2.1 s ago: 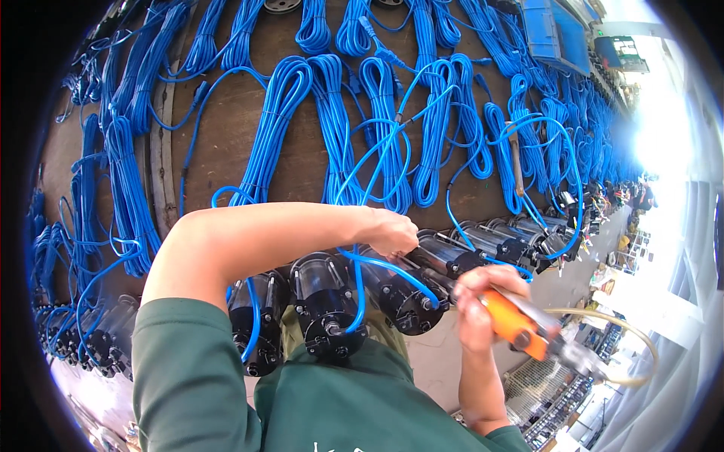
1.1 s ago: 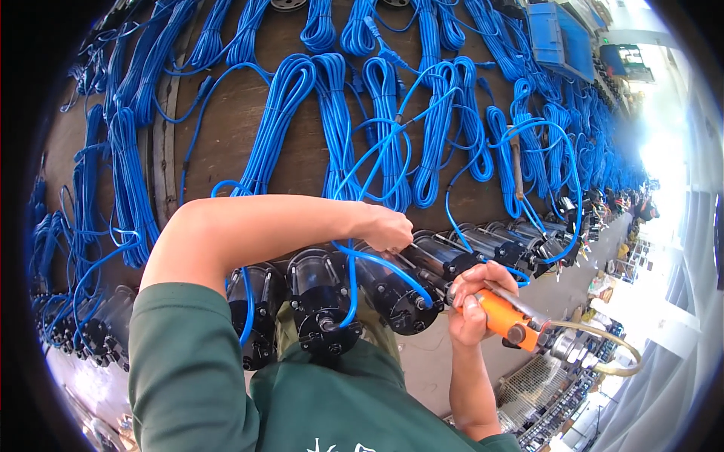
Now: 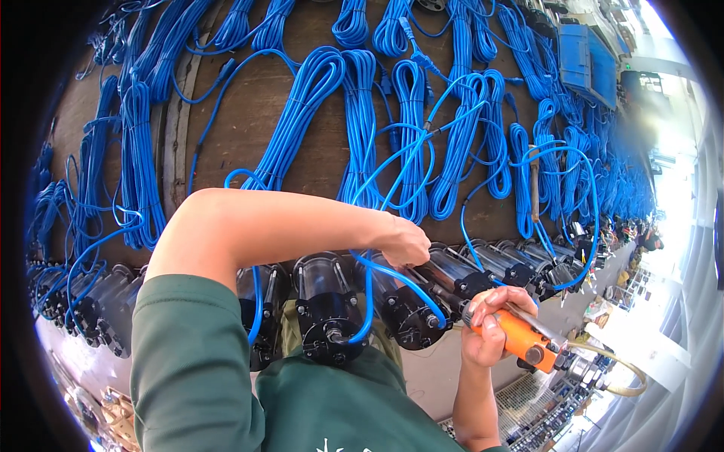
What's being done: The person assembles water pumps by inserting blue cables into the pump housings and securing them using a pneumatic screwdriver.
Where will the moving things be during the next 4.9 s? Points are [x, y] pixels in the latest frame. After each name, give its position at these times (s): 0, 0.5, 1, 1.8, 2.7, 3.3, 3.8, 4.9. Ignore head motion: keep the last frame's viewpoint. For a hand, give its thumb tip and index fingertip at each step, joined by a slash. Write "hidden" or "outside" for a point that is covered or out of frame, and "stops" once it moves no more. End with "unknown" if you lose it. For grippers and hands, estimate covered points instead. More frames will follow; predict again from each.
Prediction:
orange pneumatic screwdriver: [518, 337] [529, 376] [527, 374] [510, 343] [483, 418] [461, 383] [478, 374] [458, 326]
left hand: [397, 265]/[403, 266] [391, 259]/[395, 258] [392, 262]/[395, 262] [397, 266]/[400, 261] [477, 279]/[476, 275] [377, 308]/[365, 292] [390, 297]/[385, 266] [377, 295]/[370, 262]
right hand: [489, 322]/[516, 289] [500, 360]/[537, 334] [498, 359]/[532, 324] [477, 320]/[498, 295] [448, 399]/[460, 391] [424, 371]/[425, 364] [441, 363]/[441, 348] [407, 322]/[412, 312]

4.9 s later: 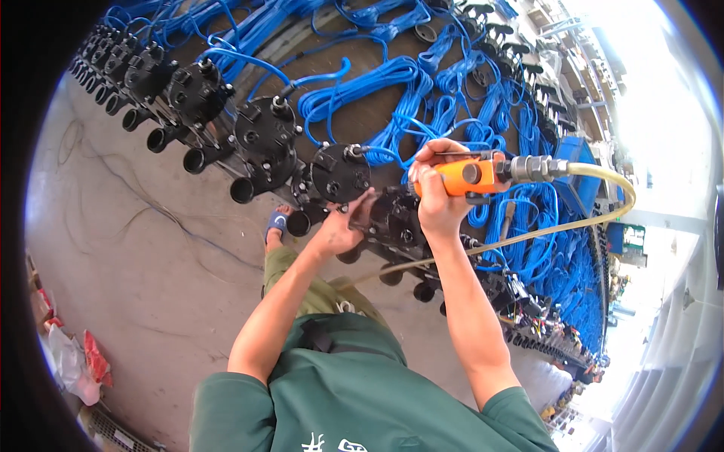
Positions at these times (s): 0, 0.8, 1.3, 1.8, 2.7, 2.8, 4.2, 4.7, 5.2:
orange pneumatic screwdriver: [462, 177] [518, 286] [522, 283] [491, 272] [522, 276] [516, 242] [446, 241] [480, 199] [482, 251]
black and steel water pump: [398, 218] [398, 218] [398, 218] [398, 218] [404, 225] [400, 224] hidden [376, 214] [364, 204]
left hand: [355, 230]/[370, 191] [388, 244]/[396, 244] [386, 245]/[392, 246] [374, 250]/[379, 253] [389, 251]/[375, 191] [387, 250]/[373, 191] [383, 231]/[366, 188] [346, 216]/[361, 191] [344, 209]/[356, 193]
right hand: [422, 164]/[436, 144] [501, 269]/[519, 239] [496, 266]/[512, 240] [451, 253]/[463, 236] [483, 251]/[506, 220] [475, 215]/[499, 188] [416, 230]/[431, 199] [463, 190]/[472, 183] [463, 240]/[477, 226]

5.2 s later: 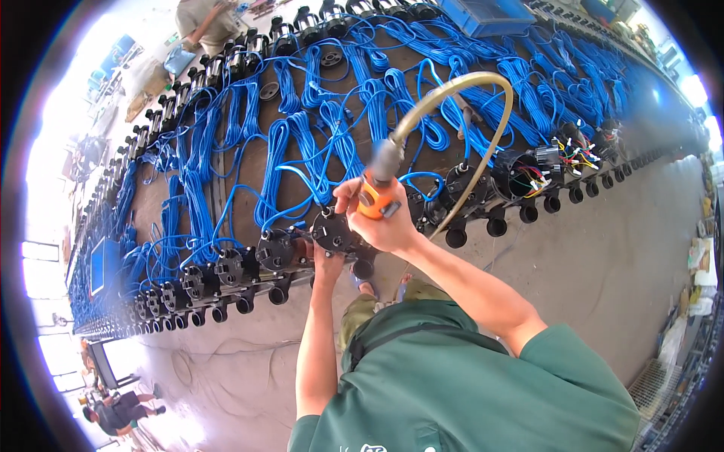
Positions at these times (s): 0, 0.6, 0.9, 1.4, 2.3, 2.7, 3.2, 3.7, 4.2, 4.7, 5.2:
orange pneumatic screwdriver: [377, 198] [399, 192] [481, 191] [429, 204] [409, 209] [530, 130] [450, 137] [438, 154] [393, 137] [377, 180] [426, 165]
black and steel water pump: [338, 234] [335, 228] [348, 230] [357, 234] [343, 230] stops
left hand: [341, 245]/[337, 229] [337, 239]/[326, 221] [348, 243]/[329, 225] [399, 243]/[395, 237] [395, 249]/[391, 244] [375, 163]/[380, 160] [398, 212]/[408, 213] [398, 214]/[404, 213] [382, 226]/[380, 223] [381, 225]/[380, 223] [322, 122]/[323, 121]
right hand: [352, 210]/[342, 195] [370, 207]/[360, 181] [443, 189]/[443, 156] [401, 215]/[395, 187] [387, 224]/[364, 205] [498, 134]/[509, 113] [428, 149]/[439, 131] [418, 160]/[423, 145] [381, 156]/[388, 133] [364, 184]/[366, 167] [387, 175]/[382, 146]

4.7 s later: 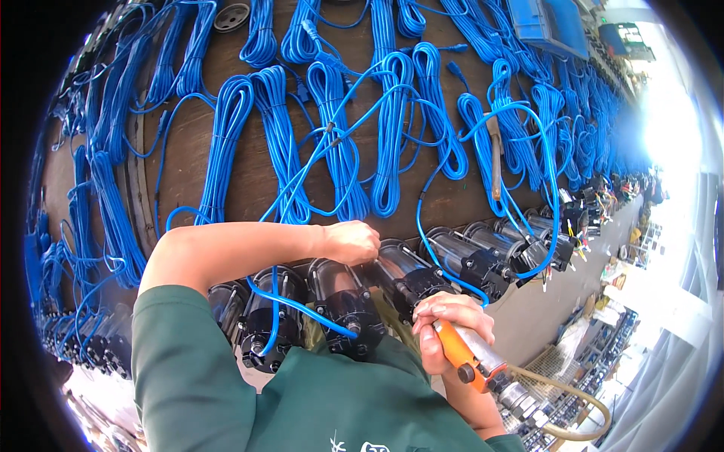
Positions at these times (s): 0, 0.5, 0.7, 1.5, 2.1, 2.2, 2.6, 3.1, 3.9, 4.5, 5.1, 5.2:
orange pneumatic screwdriver: [462, 351] [513, 342] [548, 381] [543, 331] [521, 279] [520, 272] [540, 379] [468, 304] [540, 320] [487, 266] [540, 310] [532, 306]
small metal wrench: hidden [396, 249] [404, 258] [411, 267] hidden hidden hidden hidden hidden hidden hidden hidden
left hand: [364, 261]/[363, 256] [414, 262]/[411, 250] [400, 331]/[408, 326] [416, 267]/[419, 265] [414, 284]/[402, 282] [419, 287]/[380, 295] [428, 282]/[380, 258] [430, 281]/[387, 258] [417, 276]/[373, 259] [408, 274]/[381, 280] [423, 265]/[421, 259] [423, 264]/[420, 259]
right hand: [426, 326]/[438, 310] [463, 329]/[481, 308] [514, 376]/[539, 360] [504, 313]/[519, 301] [514, 262]/[507, 263] [499, 259]/[496, 260] [502, 370]/[510, 346] [427, 299]/[420, 276] [496, 323]/[506, 310] [465, 284]/[468, 281] [512, 320]/[522, 311] [504, 317]/[512, 308]

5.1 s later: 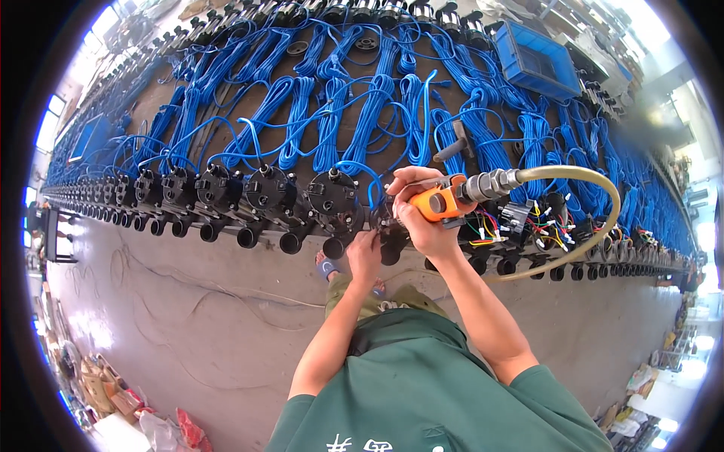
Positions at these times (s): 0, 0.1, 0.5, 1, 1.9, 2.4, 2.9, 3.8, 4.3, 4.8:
orange pneumatic screwdriver: [439, 201] [431, 199] [395, 194] [546, 220] [475, 168] [475, 174] [468, 180] [407, 164] [474, 167] [510, 218]
small metal wrench: hidden hidden hidden hidden hidden hidden hidden hidden [351, 126] [408, 239]
left hand: [377, 236]/[376, 231] [377, 237]/[376, 232] [372, 239]/[372, 235] [394, 175]/[405, 172] [398, 211]/[401, 214] [403, 216]/[404, 218] [381, 210]/[389, 210] [371, 216]/[378, 215] [346, 135]/[344, 134] [410, 238]/[413, 237]
right hand: [399, 204]/[400, 177] [393, 204]/[393, 180] [371, 204]/[364, 178] [511, 204]/[532, 184] [454, 166]/[471, 158] [455, 169]/[471, 161] [449, 172]/[465, 161] [387, 163]/[400, 145] [432, 164]/[440, 132] [486, 215]/[491, 176]

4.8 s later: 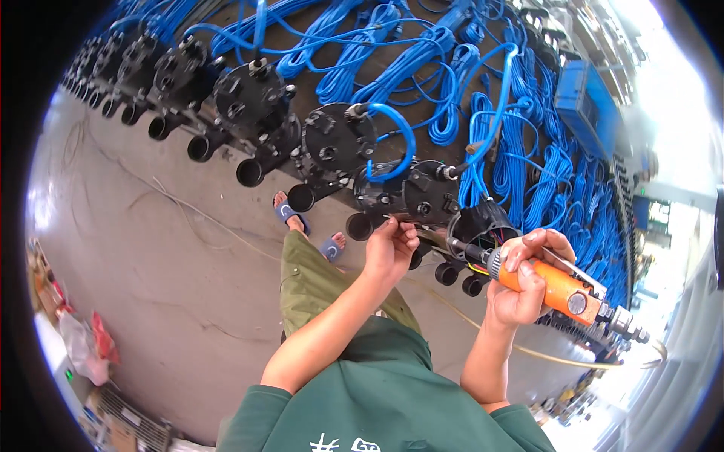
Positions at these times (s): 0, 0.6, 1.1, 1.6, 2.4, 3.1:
orange pneumatic screwdriver: [552, 288] [521, 262] [541, 196] [500, 168] [478, 221] [497, 188]
black and steel water pump: [419, 194] [419, 194] [403, 192] [395, 187] [403, 200] [413, 216]
left hand: [394, 219]/[399, 220] [395, 219]/[400, 219] [391, 219]/[359, 190] [393, 211]/[363, 194] [404, 219]/[374, 173] [397, 234]/[401, 183]
right hand: [527, 267]/[555, 229] [481, 241]/[498, 217] [519, 180]/[532, 165] [490, 162]/[501, 145] [428, 205]/[439, 170] [459, 156]/[467, 134]

